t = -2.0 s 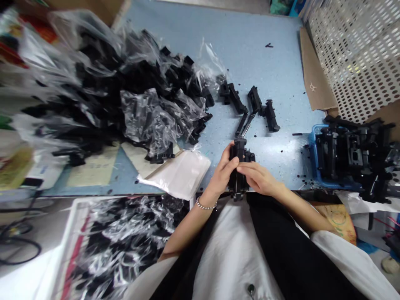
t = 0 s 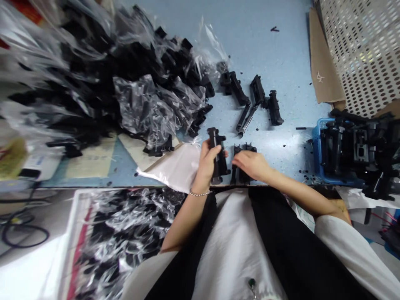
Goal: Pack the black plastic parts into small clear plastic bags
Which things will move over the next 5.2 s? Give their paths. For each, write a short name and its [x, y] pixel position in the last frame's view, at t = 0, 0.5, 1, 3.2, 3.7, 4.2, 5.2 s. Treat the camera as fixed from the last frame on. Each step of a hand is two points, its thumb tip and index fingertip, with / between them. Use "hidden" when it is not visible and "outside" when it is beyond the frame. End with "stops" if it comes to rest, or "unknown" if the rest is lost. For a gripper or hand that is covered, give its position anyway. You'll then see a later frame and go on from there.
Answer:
black plastic part: [217, 155] [226, 164] hidden hidden hidden hidden hidden
black plastic part: [246, 119] [248, 116] [255, 118] hidden hidden hidden hidden
black plastic part: [274, 108] [274, 108] [274, 108] [274, 108] [268, 107] [246, 146] [220, 154]
left hand: [220, 147]/[218, 142] [228, 151]/[224, 141] [257, 112]/[252, 118] [220, 155]/[218, 149] [239, 143]/[234, 132] [252, 142]/[248, 133] [222, 150]/[220, 147]
right hand: [231, 160]/[236, 160] [249, 121]/[251, 121] [249, 127]/[251, 123] [260, 154]/[260, 145] [271, 121]/[267, 124] [251, 131]/[254, 132] [252, 98]/[254, 89]

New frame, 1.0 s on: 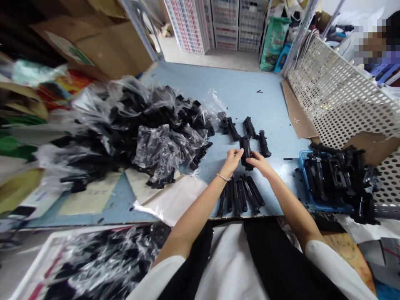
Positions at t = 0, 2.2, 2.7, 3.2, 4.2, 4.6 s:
black plastic part: [264, 144] [264, 144] [256, 144] [239, 176] [217, 184] [224, 186]
black plastic part: [249, 127] [249, 127] [249, 127] [249, 127] [248, 127] [257, 133]
left hand: [248, 147]/[244, 152] [216, 186]/[215, 180] [233, 174]/[230, 164] [244, 172]/[241, 165] [218, 181]/[217, 178] [224, 183]/[221, 176]
right hand: [242, 160]/[244, 156] [253, 183]/[253, 174] [260, 154]/[258, 156] [243, 163]/[246, 164] [244, 137]/[245, 130] [261, 142]/[259, 133]

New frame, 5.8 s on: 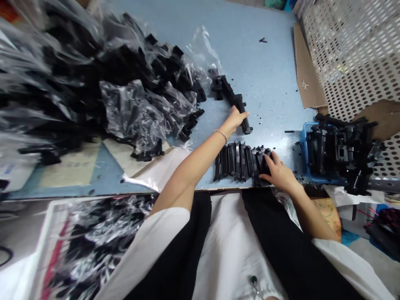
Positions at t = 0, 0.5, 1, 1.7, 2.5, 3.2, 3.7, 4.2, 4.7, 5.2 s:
black plastic part: [218, 164] [218, 164] [206, 166] [172, 173] [185, 165] hidden hidden hidden hidden hidden
black plastic part: [233, 116] [258, 103] stops
small clear plastic bag: hidden hidden [165, 170] [172, 178] [190, 162] [166, 99] hidden hidden hidden hidden
small clear plastic bag: hidden hidden hidden hidden hidden hidden [173, 169] [178, 173] [180, 161] [156, 102]
pair of black plastic parts: hidden hidden hidden [234, 159] [234, 159] [234, 159] [230, 162] [192, 172] [182, 163] [156, 106]
right hand: [262, 171]/[266, 153] [253, 160]/[253, 148] [212, 177]/[214, 161] [192, 181]/[191, 175] [199, 178]/[205, 168] [194, 173]/[189, 170] [231, 150]/[222, 146] [205, 182]/[209, 186] [195, 176]/[202, 179] [205, 167]/[202, 164]

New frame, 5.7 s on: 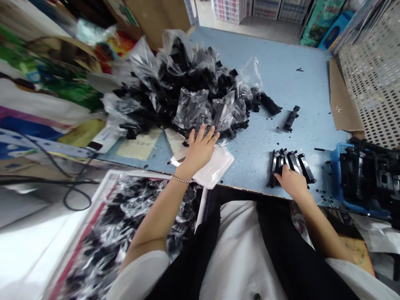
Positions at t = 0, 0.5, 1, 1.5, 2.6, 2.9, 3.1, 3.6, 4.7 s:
small clear plastic bag: [224, 111] [215, 101] hidden hidden hidden hidden hidden hidden hidden
small clear plastic bag: hidden hidden hidden [212, 164] [238, 153] [236, 105] [232, 102] hidden hidden
small clear plastic bag: hidden hidden hidden hidden hidden hidden hidden [214, 163] [238, 120]
pair of black plastic parts: [276, 168] [271, 167] [271, 167] [244, 166] [240, 158] [238, 109] [234, 105] hidden hidden
pair of black plastic parts: hidden hidden hidden [290, 168] [290, 168] [290, 168] [290, 168] [280, 163] [238, 124]
left hand: [214, 146]/[221, 134] [218, 123]/[218, 119] [213, 130]/[211, 122] [210, 159]/[207, 164] [240, 182]/[251, 168] [235, 130]/[247, 125] [227, 114]/[239, 110] [215, 167]/[216, 169] [242, 152]/[248, 146]
right hand: [278, 174]/[285, 172] [273, 174]/[279, 165] [275, 177]/[279, 172] [248, 176]/[247, 173] [241, 169]/[242, 170] [247, 155]/[246, 144] [258, 168]/[254, 162] [285, 173]/[285, 168] [248, 161]/[246, 149]

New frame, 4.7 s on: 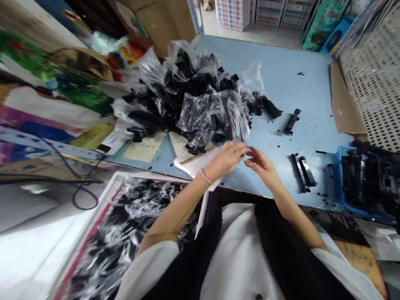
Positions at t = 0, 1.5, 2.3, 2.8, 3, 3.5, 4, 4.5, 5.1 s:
clear bag with black parts: [254, 87] [254, 87] [254, 87] [254, 87] [254, 87] [255, 85] [261, 92] [271, 105] [262, 139]
small clear plastic bag: hidden [211, 167] [254, 154] [227, 104] [220, 106] hidden hidden hidden hidden
pair of black plastic parts: [304, 172] [224, 178] [256, 159] [228, 106] hidden hidden hidden hidden hidden
left hand: [243, 154]/[249, 149] [198, 165]/[206, 160] [255, 173]/[261, 157] [221, 117]/[231, 109] [211, 121]/[220, 111] [220, 123]/[225, 112] [227, 124]/[228, 106] [254, 106]/[256, 106] [261, 154]/[256, 139]
right hand: [248, 163]/[247, 151] [225, 183]/[224, 184] [259, 166]/[258, 168] [250, 139]/[244, 134] [256, 122]/[253, 115] [257, 105]/[253, 98] unknown

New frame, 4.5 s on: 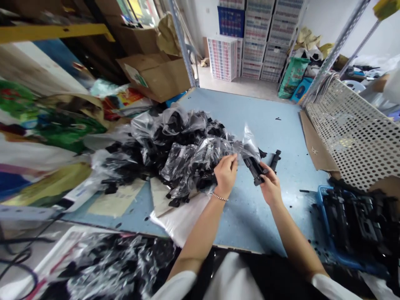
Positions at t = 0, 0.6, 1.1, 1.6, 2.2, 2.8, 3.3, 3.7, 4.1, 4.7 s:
black plastic part: [275, 161] [275, 161] [275, 161] [273, 155] [273, 164] [260, 188] [266, 206] [259, 207] [250, 192] [243, 208]
black plastic part: [255, 150] [255, 150] [254, 149] [260, 154] [264, 164] [294, 183] stops
clear bag with black parts: [251, 160] [246, 187] [227, 166] hidden hidden hidden hidden hidden hidden hidden
left hand: [237, 161]/[239, 159] [247, 200]/[242, 184] [224, 180]/[228, 171] [197, 160]/[194, 149] [202, 169]/[181, 151] [267, 187]/[264, 180] [276, 212]/[264, 185] [269, 207]/[263, 183] [259, 189]/[250, 175] [248, 201]/[247, 196]
right hand: [259, 174]/[259, 163] [252, 202]/[246, 200] [260, 156]/[257, 149] [264, 163]/[263, 156] [269, 175]/[267, 167] [262, 219]/[260, 206] [281, 190]/[277, 202] [271, 198]/[276, 200] [260, 211]/[261, 208] [270, 189]/[272, 187]

